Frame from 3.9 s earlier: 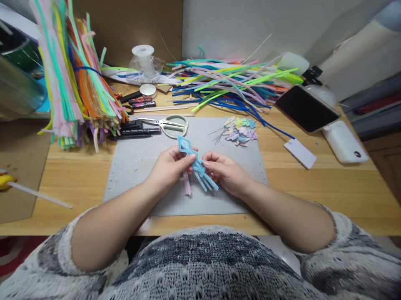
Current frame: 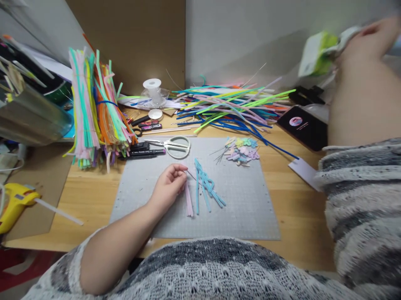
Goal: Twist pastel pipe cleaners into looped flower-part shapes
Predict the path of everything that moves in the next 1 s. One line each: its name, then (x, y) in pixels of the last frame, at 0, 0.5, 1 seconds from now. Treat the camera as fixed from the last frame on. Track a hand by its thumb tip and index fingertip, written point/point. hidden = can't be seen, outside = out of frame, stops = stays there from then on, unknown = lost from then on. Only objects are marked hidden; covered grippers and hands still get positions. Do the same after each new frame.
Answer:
left hand: (190, 175)/(187, 171) (189, 176)/(187, 172) (195, 189)/(191, 170)

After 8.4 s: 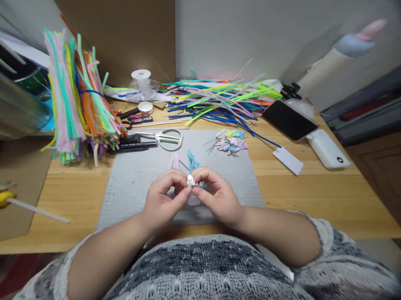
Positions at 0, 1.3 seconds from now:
white tissue: (192, 185) (198, 200)
right hand: (193, 189)/(194, 187) (204, 184)/(207, 186)

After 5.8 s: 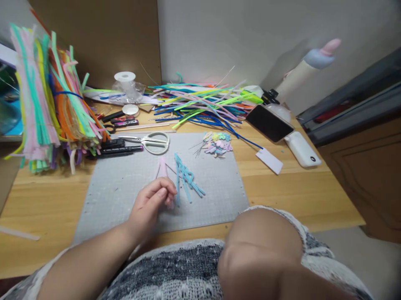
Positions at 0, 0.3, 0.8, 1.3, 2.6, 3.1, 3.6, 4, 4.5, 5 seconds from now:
light blue pipe cleaner bundle: (185, 175) (185, 175) (185, 175) (185, 175) (183, 176) (182, 177) (188, 171) (186, 173) (184, 173) (173, 166)
pale pink pipe cleaner bundle: (164, 170) (164, 170) (164, 170) (164, 170) (164, 170) (164, 170) (164, 170) (168, 185) (132, 214) (174, 208)

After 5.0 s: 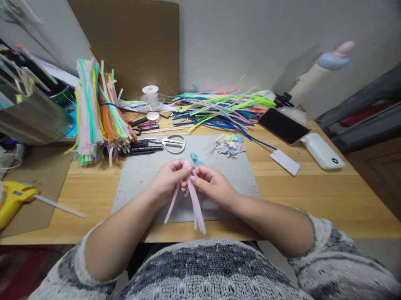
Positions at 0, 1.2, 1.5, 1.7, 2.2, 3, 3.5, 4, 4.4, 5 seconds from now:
pale pink pipe cleaner bundle: (192, 193) (199, 180) (191, 184) (194, 186) (198, 187) (193, 182) (194, 179) (185, 170) (182, 181) (194, 185)
left hand: (196, 167)/(192, 171) (199, 160)/(195, 163) (196, 162)/(196, 162) (198, 166)/(192, 166) (197, 168)/(195, 173) (192, 163)/(191, 159) (191, 160)/(189, 159) (180, 150)/(178, 151) (182, 155)/(180, 159) (194, 163)/(189, 163)
right hand: (189, 176)/(191, 182) (196, 166)/(194, 167) (194, 168)/(194, 168) (192, 171)/(192, 170) (191, 173)/(193, 173) (191, 172)/(188, 173) (191, 171)/(193, 177) (190, 173)/(193, 182) (204, 171)/(182, 185) (188, 179)/(186, 181)

